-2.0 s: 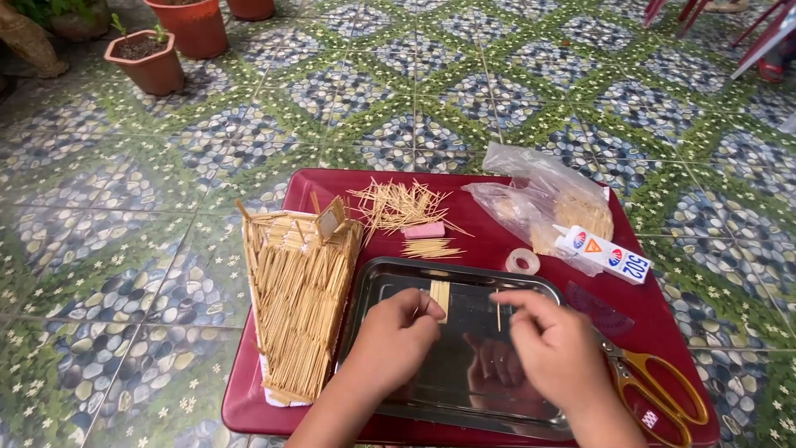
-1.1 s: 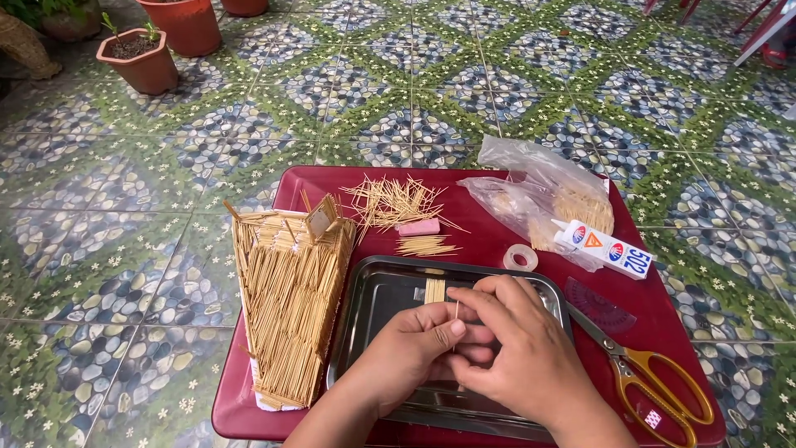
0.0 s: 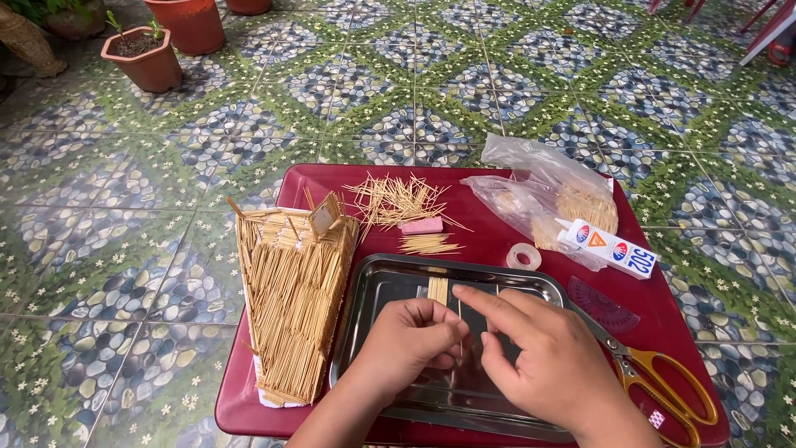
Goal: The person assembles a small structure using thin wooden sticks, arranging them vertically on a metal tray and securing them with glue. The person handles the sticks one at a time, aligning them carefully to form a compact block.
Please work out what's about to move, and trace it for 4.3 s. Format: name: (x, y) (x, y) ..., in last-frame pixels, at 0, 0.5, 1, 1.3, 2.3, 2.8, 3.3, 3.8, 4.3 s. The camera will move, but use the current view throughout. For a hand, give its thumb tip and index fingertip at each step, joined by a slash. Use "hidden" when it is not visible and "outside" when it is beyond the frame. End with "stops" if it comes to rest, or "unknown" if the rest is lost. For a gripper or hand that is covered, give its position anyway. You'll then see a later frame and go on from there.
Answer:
thin wooden toothpick: (458, 324) (457, 321) (468, 331) (461, 318) (464, 325) (463, 325) (469, 320) (475, 290) (457, 295)
left hand: (466, 326)/(463, 336) (462, 318)/(458, 329) (463, 322)/(463, 334) (462, 326)/(459, 334) (467, 333)/(463, 341) (462, 333)/(464, 338) (459, 328)/(456, 327) (432, 312)/(432, 306) (433, 314)/(431, 309)
right hand: (491, 334)/(458, 289) (487, 351)/(475, 360) (497, 341)/(483, 340) (471, 361)/(466, 292) (467, 362)/(462, 304) (468, 363)/(463, 299) (480, 325)/(479, 329) (479, 293)/(477, 292) (465, 312)/(460, 302)

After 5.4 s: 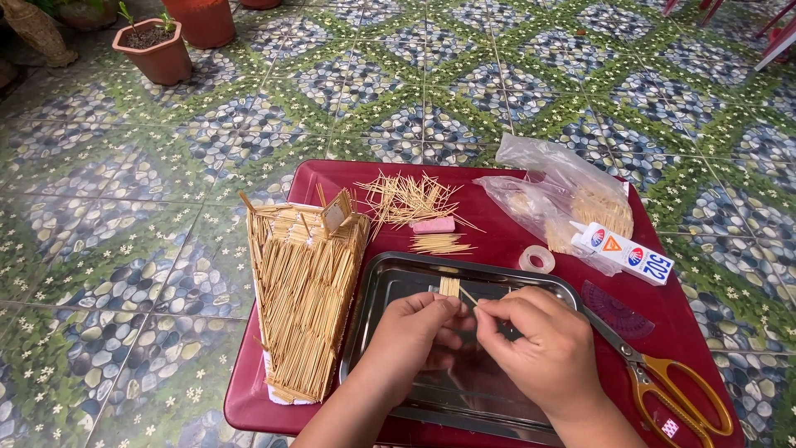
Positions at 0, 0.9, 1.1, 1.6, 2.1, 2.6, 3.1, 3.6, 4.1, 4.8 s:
left hand: (456, 299)/(467, 313) (447, 314)/(446, 318) (445, 316)/(447, 320) (443, 332)/(457, 305) (440, 332)/(456, 305) (442, 333)/(453, 313) (453, 336)/(449, 340) (456, 332)/(450, 337) (456, 336)/(451, 337) (451, 330)/(453, 298)
right hand: (486, 304)/(486, 309) (470, 318)/(468, 311) (471, 320)/(466, 310) (466, 322)/(469, 323) (468, 320)/(467, 317) (472, 317)/(467, 307) (474, 323)/(464, 303) (475, 324)/(464, 306) (477, 326)/(463, 307) (484, 329)/(478, 323)

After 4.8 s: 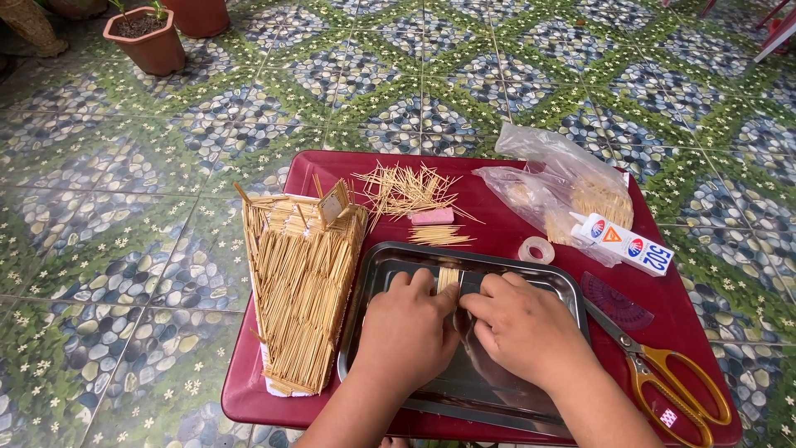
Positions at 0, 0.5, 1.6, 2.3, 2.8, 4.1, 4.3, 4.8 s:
thin wooden toothpick: hidden hidden (470, 294) (484, 284) (472, 303) (465, 288) stops
left hand: (450, 321)/(451, 289) (453, 322)/(451, 290) (449, 320)/(454, 286) (451, 311)/(455, 277) (474, 285)/(468, 305) (447, 296)/(444, 284) (449, 297)/(447, 284) (446, 314)/(461, 283)
right hand: (483, 320)/(477, 313) (485, 324)/(486, 318) (479, 310)/(490, 310) (491, 309)/(490, 323) (482, 339)/(481, 317) (472, 305)/(471, 297) (471, 306)/(472, 301) (470, 307)/(480, 320)

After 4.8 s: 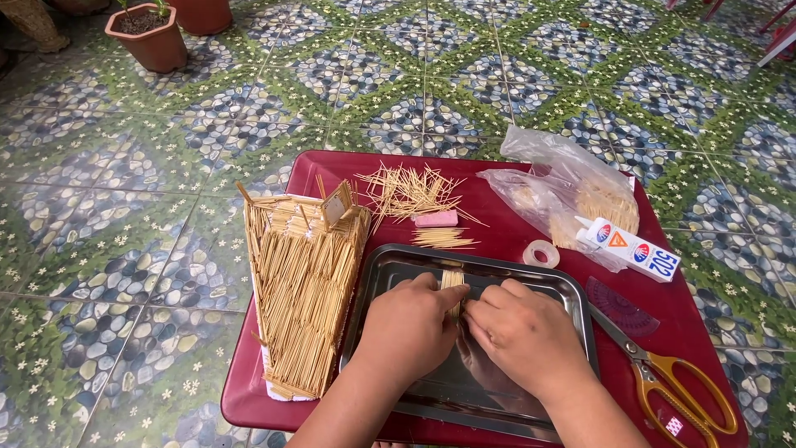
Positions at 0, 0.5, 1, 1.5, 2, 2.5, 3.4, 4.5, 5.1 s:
left hand: (448, 318)/(463, 287) (452, 317)/(463, 288) (454, 315)/(461, 287) (455, 318)/(461, 289) (449, 320)/(460, 288) (452, 331)/(446, 328) (450, 329)/(447, 341) (466, 339)/(456, 338) (536, 416)/(530, 416)
right hand: (473, 312)/(482, 325) (472, 314)/(483, 326) (471, 318)/(480, 325) (471, 320)/(477, 325) (475, 323)/(482, 327) (476, 324)/(463, 307) (483, 299)/(463, 279) (489, 289)/(462, 280) (490, 286)/(463, 286)

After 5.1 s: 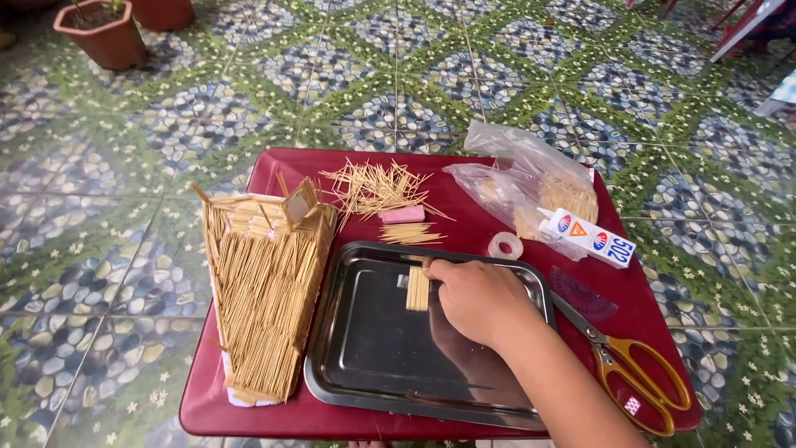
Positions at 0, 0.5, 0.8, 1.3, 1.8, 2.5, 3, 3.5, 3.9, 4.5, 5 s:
thin wooden toothpick: hidden hidden hidden hidden hidden hidden hidden hidden hidden (425, 279) (439, 328)
left hand: (494, 406)/(490, 406) (434, 365)/(430, 319) (436, 352)/(425, 307) (440, 344)/(428, 317) (445, 340)/(428, 325) (440, 334)/(423, 331) (434, 330)/(420, 327) (412, 309)/(401, 321) (405, 302)/(397, 317) (432, 289)/(432, 289) (441, 305)/(436, 316)
right hand: (455, 279)/(430, 280) (453, 281)/(426, 271) (449, 279)/(431, 267) (450, 280)/(430, 266) (451, 283)/(429, 270) (451, 282)/(432, 269) (450, 284)/(431, 267) (411, 236)/(409, 224) (414, 229)/(418, 233) (433, 295)/(429, 304) (436, 374)/(430, 275)

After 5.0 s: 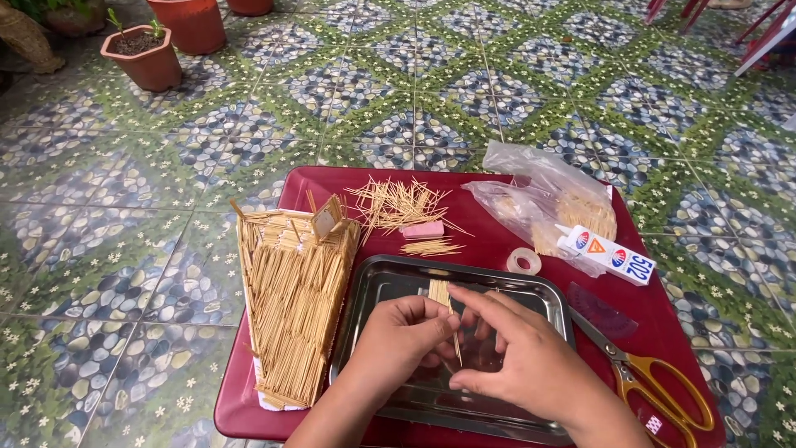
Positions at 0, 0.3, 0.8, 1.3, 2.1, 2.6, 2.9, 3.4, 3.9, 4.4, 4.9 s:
thin wooden toothpick: (456, 340) (454, 332) (451, 314) (453, 319) (457, 303) (455, 313) stops
thin wooden toothpick: (454, 337) (453, 330) hidden hidden (433, 308) (453, 320) stops
left hand: (458, 317)/(454, 328) (458, 322)/(454, 327) (454, 312)/(449, 315) (453, 309)/(451, 313) (432, 289)/(432, 299) (452, 306)/(450, 312) (450, 303)/(446, 314) stops
right hand: (453, 385)/(447, 288) (454, 371)/(444, 301) (455, 336)/(457, 344) (458, 328)/(454, 343) (469, 316)/(463, 327) (460, 320)/(458, 336) (464, 318)/(462, 335) (461, 324)/(458, 340) (462, 320)/(457, 339) (457, 322)/(456, 338) (462, 323)/(461, 332)

